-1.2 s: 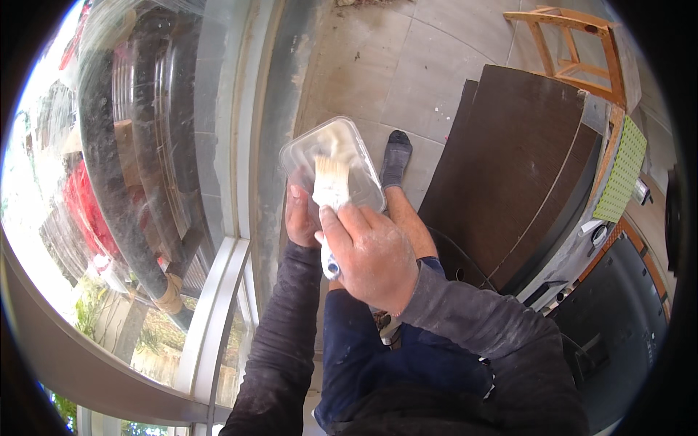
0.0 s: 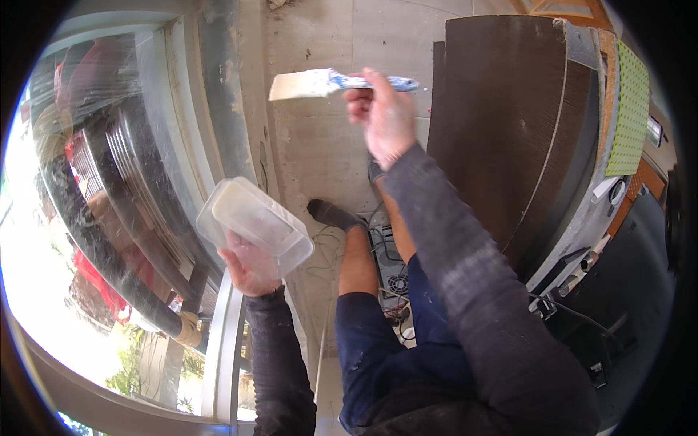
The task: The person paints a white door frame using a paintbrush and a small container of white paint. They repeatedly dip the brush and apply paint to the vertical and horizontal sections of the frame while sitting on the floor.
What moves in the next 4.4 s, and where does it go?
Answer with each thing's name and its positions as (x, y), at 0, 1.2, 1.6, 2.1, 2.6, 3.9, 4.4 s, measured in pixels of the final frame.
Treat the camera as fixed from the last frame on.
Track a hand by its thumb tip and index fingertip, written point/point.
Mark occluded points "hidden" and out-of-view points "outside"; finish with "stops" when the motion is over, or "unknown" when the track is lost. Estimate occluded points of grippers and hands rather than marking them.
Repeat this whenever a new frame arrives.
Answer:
paintbrush with blue and white handle: (336, 82) (300, 192) (288, 190) (291, 188) (289, 189) (298, 142) (297, 206)
clear plastic paint container: (254, 227) (251, 265) (251, 264) (252, 268) (250, 267) (251, 271) (250, 273)
left hand: (217, 253)/(234, 214) (214, 285)/(234, 247) (214, 287)/(233, 249) (215, 290)/(234, 253) (213, 292)/(233, 253) stops
right hand: (367, 74)/(355, 83) (305, 178)/(303, 186) (289, 184)/(288, 186) (291, 181)/(291, 181) (286, 186)/(287, 184) (311, 138)/(305, 147) (302, 195)/(302, 210)

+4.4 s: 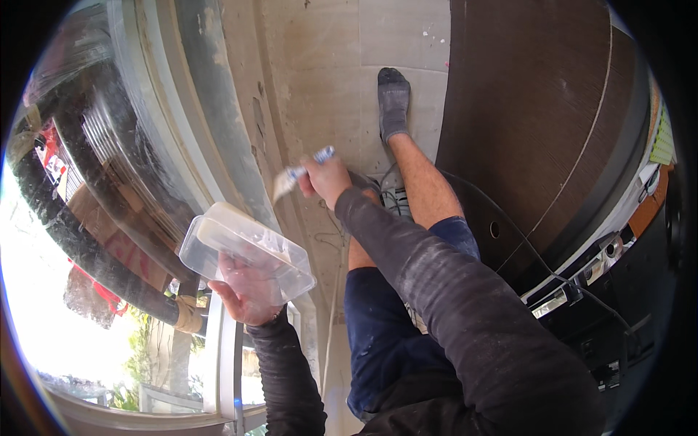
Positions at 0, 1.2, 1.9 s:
paintbrush with blue and white handle: (300, 171) (296, 118) (299, 62)
clear plastic paint container: (246, 254) (240, 251) (242, 239)
left hand: (208, 286)/(225, 238) (202, 285)/(221, 234) (204, 268)/(221, 223)
right hand: (305, 157)/(305, 175) (307, 125)/(296, 127) (320, 65)/(313, 68)

